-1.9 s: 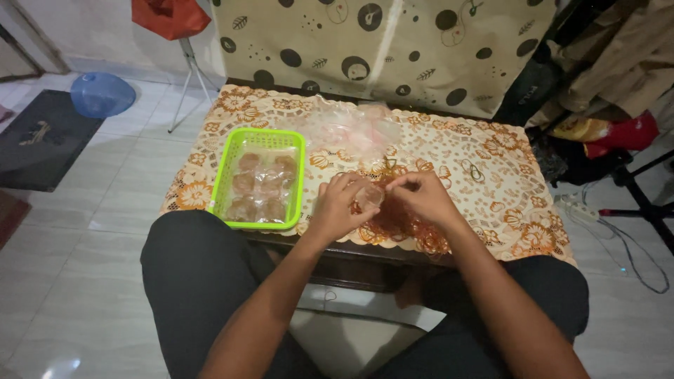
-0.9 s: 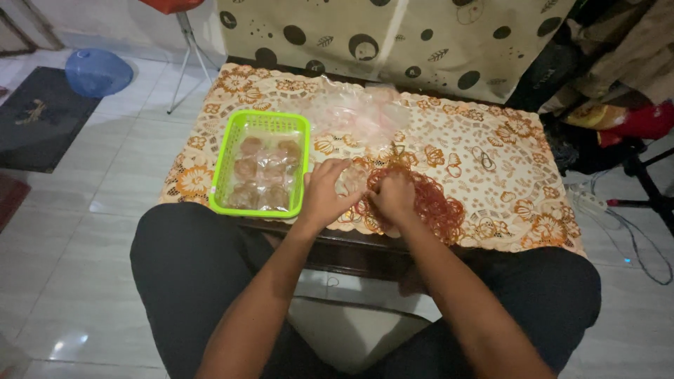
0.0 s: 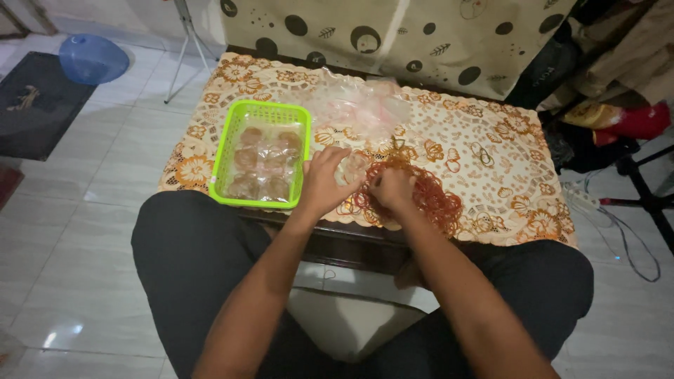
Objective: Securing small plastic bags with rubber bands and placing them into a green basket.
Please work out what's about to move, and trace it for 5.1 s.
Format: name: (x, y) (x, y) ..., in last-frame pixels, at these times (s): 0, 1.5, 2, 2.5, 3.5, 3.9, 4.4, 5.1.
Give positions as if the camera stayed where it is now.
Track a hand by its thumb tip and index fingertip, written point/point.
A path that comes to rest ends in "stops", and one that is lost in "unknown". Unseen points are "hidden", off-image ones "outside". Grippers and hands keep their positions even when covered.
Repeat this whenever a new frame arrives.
small clear plastic bag of rubber bands: (352, 171) (357, 179) (374, 179) (374, 178) (358, 181) (356, 178) (360, 178) (377, 178)
left hand: (361, 182)/(352, 152) (364, 185)/(362, 164) (376, 198)/(376, 164) (379, 194)/(376, 164) (364, 191)/(360, 168) (362, 190)/(359, 166) (368, 190)/(362, 163) (384, 192)/(379, 164)
right hand: (371, 186)/(373, 187) (412, 173)/(405, 174) (396, 166)/(390, 168) (399, 169)/(393, 170) (401, 155)/(404, 154) (400, 157)/(403, 160) (422, 146)/(426, 152) (414, 165)/(411, 169)

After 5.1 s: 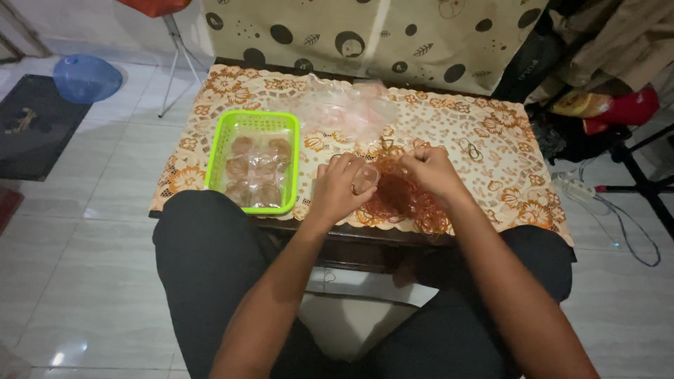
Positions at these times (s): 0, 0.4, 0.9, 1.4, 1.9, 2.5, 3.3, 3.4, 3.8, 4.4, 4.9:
small clear plastic bag of rubber bands: (364, 179) (373, 176) (369, 177) (350, 174) (344, 176) (340, 177) (364, 184) (366, 184) (366, 183) (364, 186) (343, 176)
left hand: (372, 192)/(366, 165) (381, 190)/(374, 165) (377, 188)/(367, 165) (361, 181)/(348, 162) (354, 182)/(343, 163) (351, 185)/(341, 162) (372, 197)/(366, 170) (374, 198)/(370, 171) (374, 198)/(367, 171) (374, 198)/(368, 172) (358, 182)/(343, 160)
right hand: (399, 164)/(397, 168) (387, 164)/(389, 169) (393, 162)/(388, 161) (398, 175)/(397, 172) (396, 166)/(396, 163) (406, 153)/(404, 151) (379, 172)/(376, 174) (380, 178)/(376, 182) (379, 170)/(374, 168) (376, 185)/(378, 188) (405, 161)/(404, 164)

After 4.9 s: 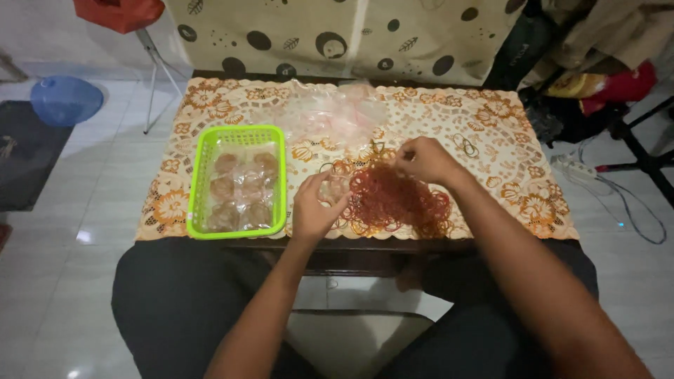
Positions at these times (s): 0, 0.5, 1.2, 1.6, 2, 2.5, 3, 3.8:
small clear plastic bag of rubber bands: (333, 191) (323, 190) (322, 195) (323, 204) stops
left hand: (349, 197)/(331, 174) (335, 193)/(315, 171) (337, 202)/(318, 177) (336, 209)/(323, 183) stops
right hand: (396, 170)/(395, 172) (359, 164)/(355, 160) (361, 160)/(362, 158) (357, 171)/(358, 172) (349, 178)/(348, 179) (334, 178)/(332, 176) (345, 171)/(347, 170) (336, 168)/(340, 166)

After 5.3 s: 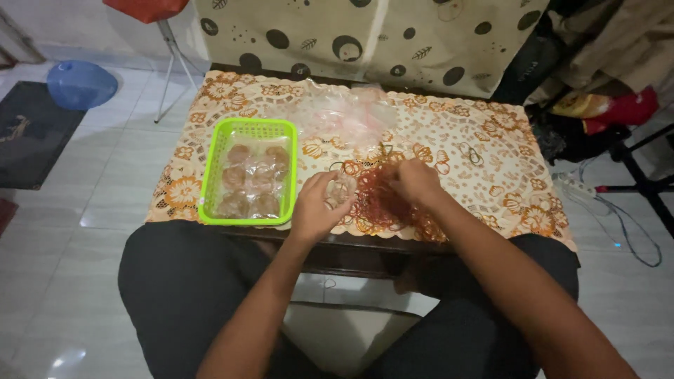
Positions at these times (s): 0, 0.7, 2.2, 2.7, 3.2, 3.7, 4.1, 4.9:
small clear plastic bag of rubber bands: (340, 192) (353, 196) (366, 198) (367, 198) (365, 196) (357, 194) stops
left hand: (353, 203)/(339, 174) (363, 209)/(353, 180) (376, 213)/(367, 180) (376, 213)/(368, 181) (376, 214)/(366, 181) (367, 209)/(356, 177) (365, 209)/(353, 178) (361, 207)/(352, 178)
right hand: (389, 188)/(395, 187) (395, 180)/(390, 172) (382, 182)/(376, 181) (382, 185)/(377, 184) (382, 191)/(376, 186) (387, 197)/(387, 194) (377, 201)/(375, 195) (379, 177)/(376, 172)

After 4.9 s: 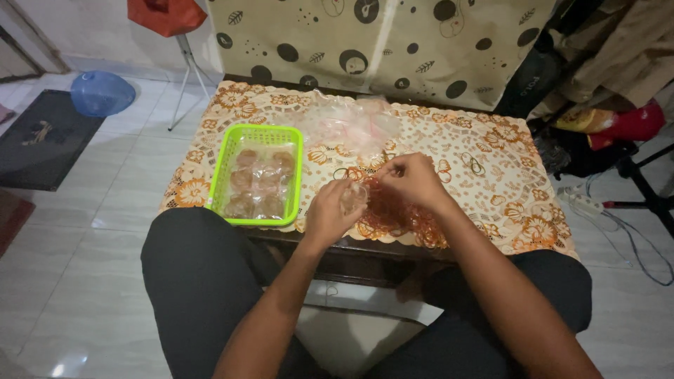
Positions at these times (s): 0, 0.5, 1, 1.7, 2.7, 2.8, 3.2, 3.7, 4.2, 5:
left hand: (362, 211)/(353, 182) (369, 207)/(356, 179) (368, 207)/(356, 179) (364, 202)/(355, 177) (354, 182)/(356, 176) (349, 185)/(353, 178) (344, 185)/(346, 180) (371, 215)/(354, 181) (357, 209)/(350, 185) (350, 215)/(341, 194)
right hand: (379, 182)/(376, 177) (373, 184)/(372, 178) (368, 189)/(365, 185) (352, 197)/(346, 189) (374, 184)/(369, 179) (374, 186)/(367, 180) (368, 192)/(357, 187) (363, 199)/(356, 194) (358, 199)/(352, 193) (383, 210)/(385, 204)

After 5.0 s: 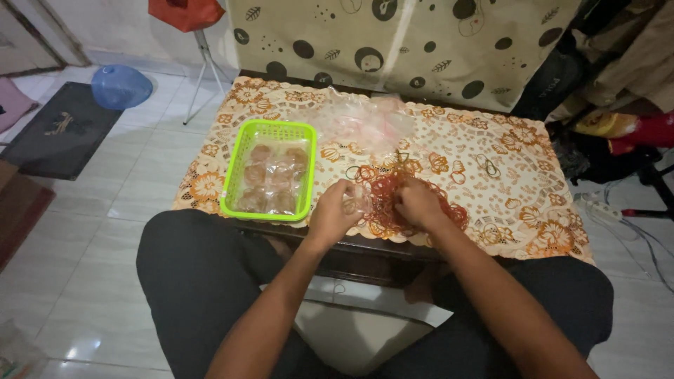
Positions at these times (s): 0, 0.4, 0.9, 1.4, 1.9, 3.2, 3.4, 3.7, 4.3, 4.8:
small clear plastic bag of rubber bands: (355, 200) (357, 198) (363, 196) (369, 195) stops
left hand: (362, 213)/(354, 192) (367, 214)/(353, 191) (378, 215)/(358, 188) (382, 215)/(366, 186) (380, 208)/(368, 179) (381, 202)/(371, 174) (377, 202)/(366, 173) (372, 203)/(369, 174) (376, 204)/(364, 174) (380, 198)/(367, 176)
right hand: (395, 210)/(397, 204) (396, 194)/(396, 194) (393, 184)/(393, 180) (388, 188)/(388, 184) (387, 186)/(391, 182) (385, 180)/(379, 179) (383, 180)/(381, 193) (369, 186)/(370, 197) (371, 218)/(371, 187) (384, 194)/(382, 191)

